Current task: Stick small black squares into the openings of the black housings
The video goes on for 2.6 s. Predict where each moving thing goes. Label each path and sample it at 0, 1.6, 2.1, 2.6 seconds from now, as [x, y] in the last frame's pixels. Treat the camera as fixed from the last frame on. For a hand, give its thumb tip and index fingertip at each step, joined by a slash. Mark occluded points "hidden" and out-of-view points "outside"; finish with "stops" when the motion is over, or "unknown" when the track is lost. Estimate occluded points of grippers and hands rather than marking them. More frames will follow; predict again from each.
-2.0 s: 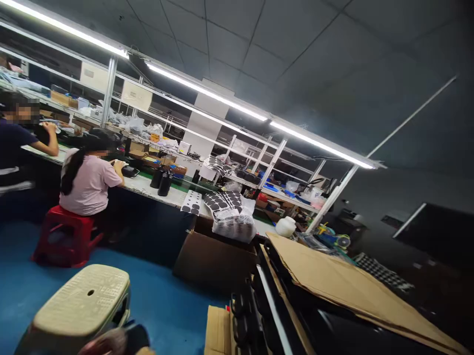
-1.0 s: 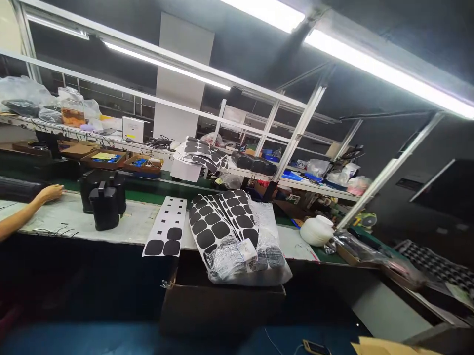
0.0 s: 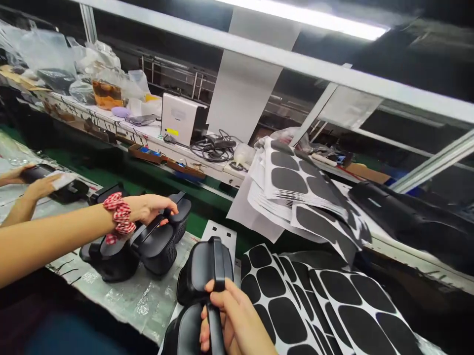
black housing with handle: [193, 332] [180, 264] stops
black housing with handle: [205, 269] [203, 229] stops
black housing with handle: [155, 247] [154, 233] stops
left hand: [178, 212]/[174, 214] [179, 333]/[201, 311] unknown
right hand: [213, 292]/[209, 286] [199, 339]/[212, 310] [206, 334]/[218, 307] [210, 324]/[219, 307]

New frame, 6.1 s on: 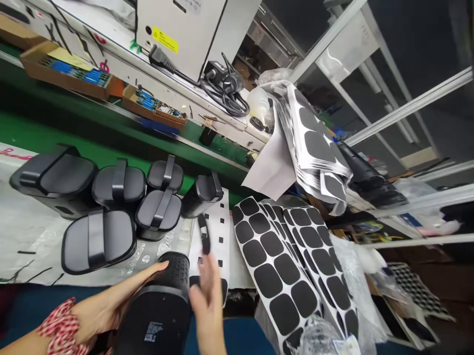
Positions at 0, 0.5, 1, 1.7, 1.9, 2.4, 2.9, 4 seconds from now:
black housing with handle: hidden [198, 287] [202, 271] [204, 252] [202, 247] [199, 242] [204, 243] [212, 244]
black adhesive pad with square cutout: [204, 234] [215, 229] [228, 270] [207, 276] [206, 274] [204, 274] [204, 279] [203, 282]
right hand: [199, 277]/[214, 250] [219, 264]/[223, 245] [236, 255]/[248, 245] [210, 258]/[225, 257] [207, 257]/[223, 257] [206, 258]/[223, 258] [215, 256]/[221, 262] [226, 259]/[222, 269]

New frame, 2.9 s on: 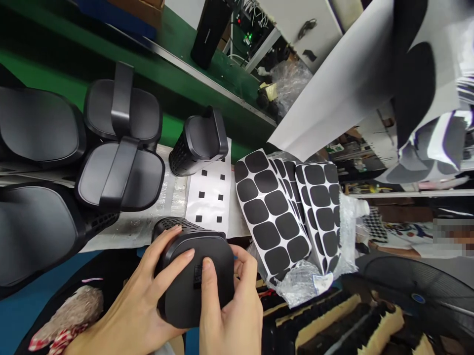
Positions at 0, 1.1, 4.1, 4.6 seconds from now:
black housing with handle: [193, 273] [216, 265] [192, 69] [192, 69]
left hand: [188, 292]/[190, 251] [179, 284]/[195, 257] [187, 226]/[192, 210] [194, 202]/[200, 192]
right hand: [214, 255]/[223, 250] [232, 251]/[224, 262] [211, 202]/[208, 203] [196, 232]/[196, 215]

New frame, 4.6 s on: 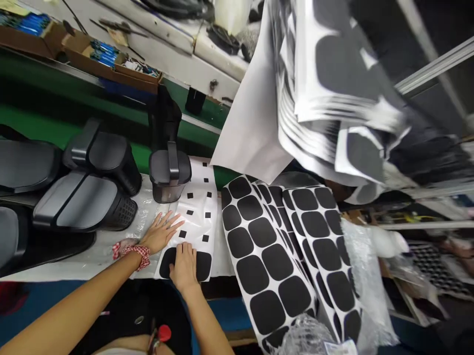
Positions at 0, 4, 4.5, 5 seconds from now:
black housing with handle: [170, 174] [152, 277] [150, 274] [151, 271]
black adhesive pad with square cutout: [170, 263] [175, 261] [178, 264] [181, 266]
left hand: [176, 231]/[184, 221] [157, 296]/[112, 242] [157, 295]/[125, 239] [155, 294]/[128, 237]
right hand: [173, 267]/[178, 246] [159, 266]/[185, 238] unknown

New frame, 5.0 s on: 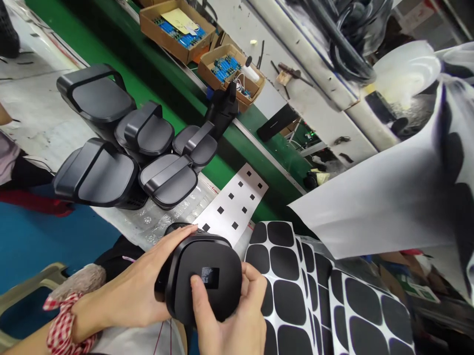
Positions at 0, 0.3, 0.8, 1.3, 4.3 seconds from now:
black housing with handle: [199, 276] [197, 274] [198, 275] [197, 276] [233, 140]
left hand: [188, 298]/[190, 227] [186, 297]/[192, 227] [185, 299]/[192, 228] [178, 284]/[200, 259] [160, 250]/[164, 251]
right hand: [204, 272]/[237, 267] [203, 271]/[234, 266] [204, 272]/[234, 269] [209, 269]/[229, 268] [235, 168]/[218, 164]

